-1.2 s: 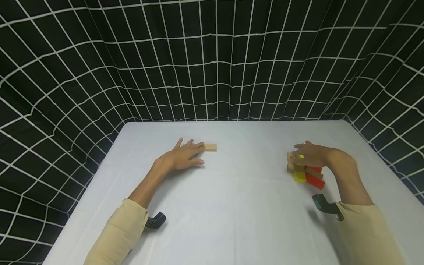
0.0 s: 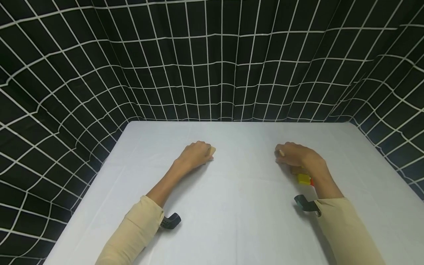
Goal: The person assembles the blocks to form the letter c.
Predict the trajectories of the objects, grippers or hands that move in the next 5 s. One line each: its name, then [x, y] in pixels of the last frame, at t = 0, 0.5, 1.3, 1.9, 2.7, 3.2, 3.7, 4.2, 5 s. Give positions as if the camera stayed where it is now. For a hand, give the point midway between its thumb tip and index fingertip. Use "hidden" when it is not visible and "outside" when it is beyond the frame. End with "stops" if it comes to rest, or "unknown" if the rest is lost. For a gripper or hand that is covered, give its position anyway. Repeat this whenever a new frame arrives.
long plain wooden block: [211, 152] [214, 160] [214, 166] stops
short plain wooden block: [282, 152] [264, 150] [227, 152] [221, 154] [221, 154] [221, 153] [221, 153] [220, 153] [224, 153]
left hand: [214, 157] [218, 164] [220, 166] [220, 164] [221, 164] [220, 163] [220, 163] [220, 163] [221, 156]
right hand: [282, 159] [266, 152] [231, 153] [231, 153] [229, 153] [228, 151] [228, 152] [227, 151] [253, 143]

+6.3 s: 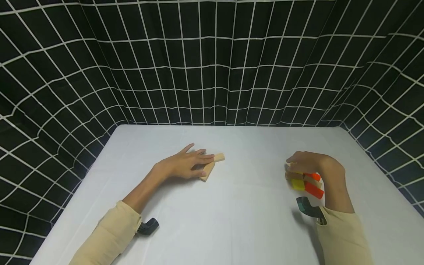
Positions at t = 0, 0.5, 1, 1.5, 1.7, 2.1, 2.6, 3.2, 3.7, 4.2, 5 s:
yellow block: hidden [287, 163] [285, 159] [281, 159] [278, 155] [273, 153] [267, 154] [263, 155] [247, 162] [218, 187] [205, 189]
right hand: [291, 169] [289, 163] [287, 164] [284, 161] [281, 156] [274, 153] [271, 158] [268, 160] [252, 167] [224, 192] [221, 198]

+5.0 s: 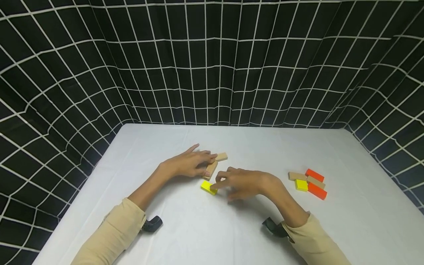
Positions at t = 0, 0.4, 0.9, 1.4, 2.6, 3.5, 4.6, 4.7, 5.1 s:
red-orange block: [315, 175] [315, 175] [315, 175] [315, 175] [315, 175] [315, 175] [296, 163] stops
right hand: [224, 197] [222, 199] [221, 199] [221, 198] [248, 171] [313, 165] [301, 165] [301, 168] [298, 168]

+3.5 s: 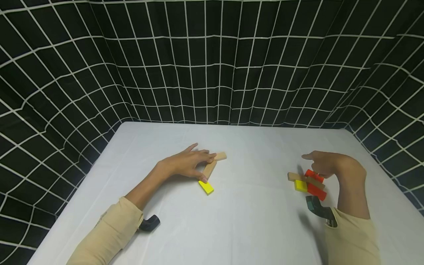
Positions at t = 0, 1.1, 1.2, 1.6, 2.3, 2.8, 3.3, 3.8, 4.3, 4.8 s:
red-orange block: [315, 176] [296, 164] [296, 163] [295, 164] [280, 155] [264, 153] [247, 146] [238, 154] [237, 155] [233, 154]
right hand: [313, 165] [301, 166] [301, 168] [298, 168] [281, 157] [268, 154] [253, 148] [244, 154] [244, 162] [240, 162]

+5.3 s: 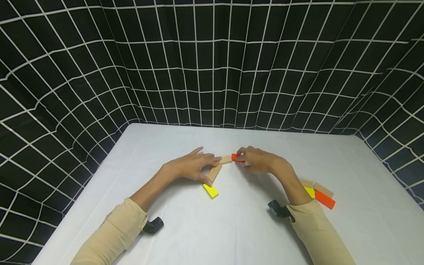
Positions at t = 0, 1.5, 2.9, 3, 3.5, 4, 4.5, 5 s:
short plain wooden block: hidden hidden [299, 179] [298, 178] [298, 178] [297, 176] [295, 173] [283, 170]
right hand: [245, 166] [247, 164] [296, 173] [296, 172] [303, 180] [303, 178] [302, 175] [287, 172]

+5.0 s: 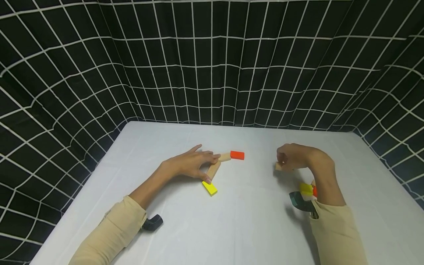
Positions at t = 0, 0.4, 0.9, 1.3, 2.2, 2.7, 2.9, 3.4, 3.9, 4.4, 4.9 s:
short plain wooden block: [282, 167] [267, 171] [251, 177] [238, 187] [224, 199] stops
right hand: [285, 169] [272, 172] [256, 178] [244, 187] [233, 200] [229, 201] [228, 200] [228, 201] [227, 201] [229, 198] [248, 180]

